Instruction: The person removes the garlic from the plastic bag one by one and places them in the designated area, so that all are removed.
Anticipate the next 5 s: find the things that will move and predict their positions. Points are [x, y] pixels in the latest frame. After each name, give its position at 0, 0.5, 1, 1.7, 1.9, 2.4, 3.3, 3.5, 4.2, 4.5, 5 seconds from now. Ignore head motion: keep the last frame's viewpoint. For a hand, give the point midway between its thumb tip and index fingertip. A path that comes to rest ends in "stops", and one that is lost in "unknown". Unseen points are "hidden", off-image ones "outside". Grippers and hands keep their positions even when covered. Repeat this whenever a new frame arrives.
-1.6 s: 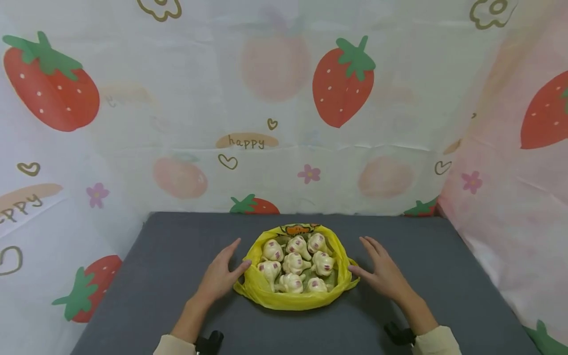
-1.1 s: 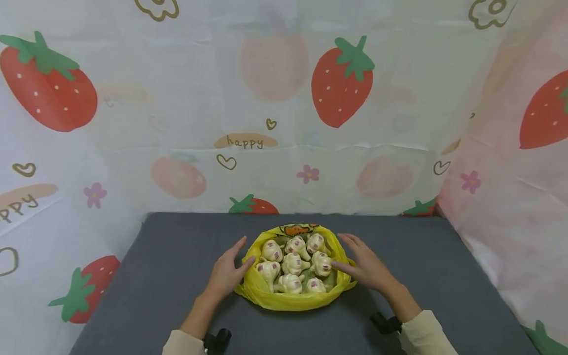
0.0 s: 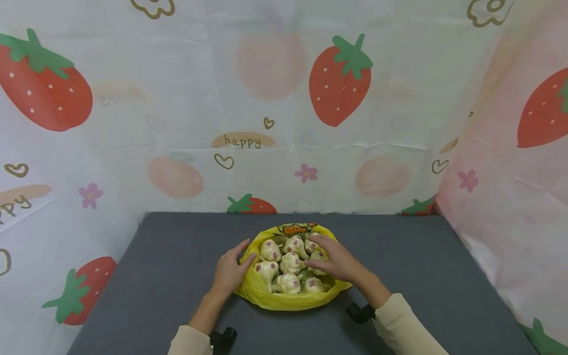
white garlic bulb with purple spots: [318, 262] [318, 262] [318, 262] [319, 262] [318, 262] [317, 262] [317, 254] [323, 248] [344, 234] [351, 232] [358, 232]
right hand: [300, 244] [303, 243] [309, 251] [311, 256] [310, 256] [308, 257] [312, 247] [317, 241] [336, 230] [344, 229] [351, 228]

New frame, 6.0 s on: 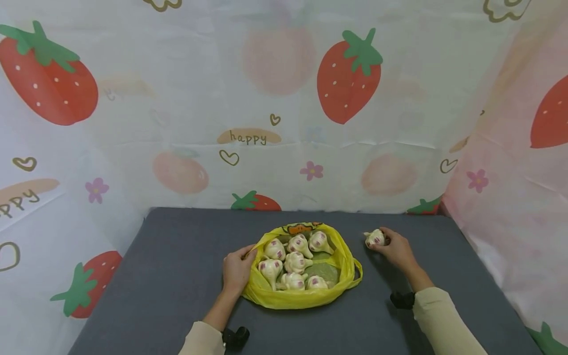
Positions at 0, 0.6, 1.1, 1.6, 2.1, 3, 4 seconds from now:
right hand: [365, 233] [365, 229] [360, 225] [344, 231] [326, 241] [308, 264] [308, 278]

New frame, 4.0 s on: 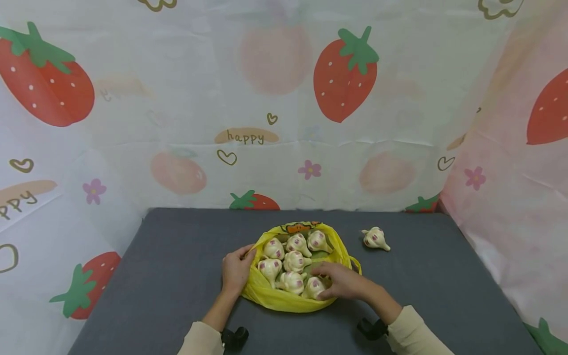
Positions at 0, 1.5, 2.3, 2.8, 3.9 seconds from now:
white garlic bulb with purple spots: [314, 288] [323, 264] [335, 250] [345, 241] [374, 223]
right hand: [307, 277] [317, 256] [328, 244] [337, 235] [366, 216]

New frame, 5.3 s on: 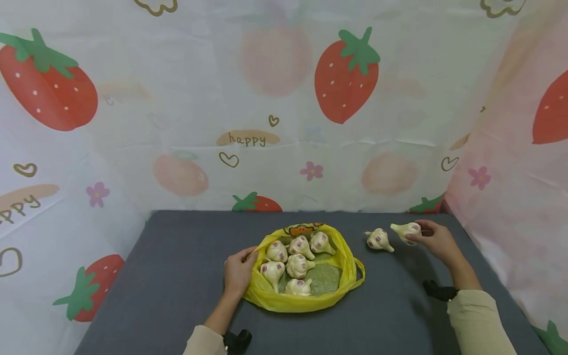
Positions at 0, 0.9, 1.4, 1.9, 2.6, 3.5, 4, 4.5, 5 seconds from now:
right hand: [396, 224] [399, 232] [400, 230] [390, 222] [355, 233] [321, 247] [307, 259] [300, 269] [296, 278]

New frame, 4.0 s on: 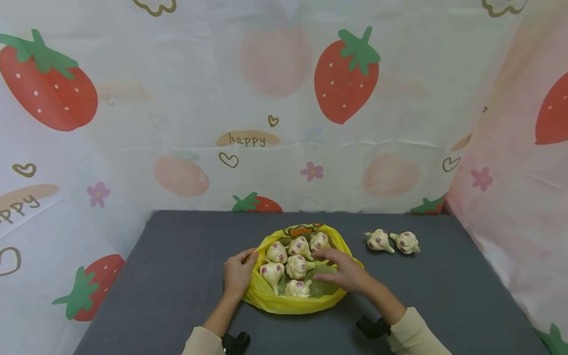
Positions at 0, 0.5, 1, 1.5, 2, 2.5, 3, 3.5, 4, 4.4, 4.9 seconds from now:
white garlic bulb with purple spots: [297, 289] [297, 289] [297, 289] [297, 291] [296, 294] [295, 294] [301, 284] [308, 275] [314, 268] [320, 261] [328, 254]
right hand: [307, 259] [299, 270] [295, 279] [292, 284] [290, 285] [290, 286] [296, 275] [302, 266] [307, 259] [314, 253] [321, 247]

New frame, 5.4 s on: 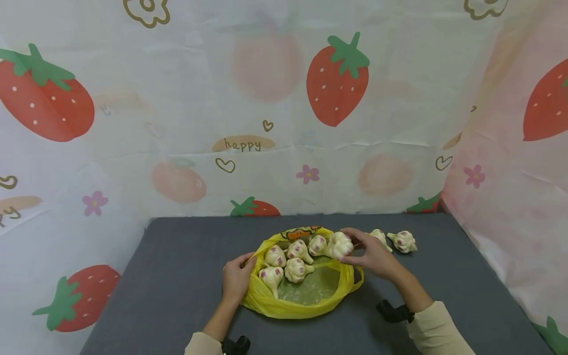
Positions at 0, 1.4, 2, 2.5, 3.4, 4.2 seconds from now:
white garlic bulb with purple spots: [339, 246] [403, 234] [427, 239] [434, 249] [431, 254] [432, 255]
right hand: [331, 240] [392, 228] [413, 233] [422, 240] [419, 246] [407, 226]

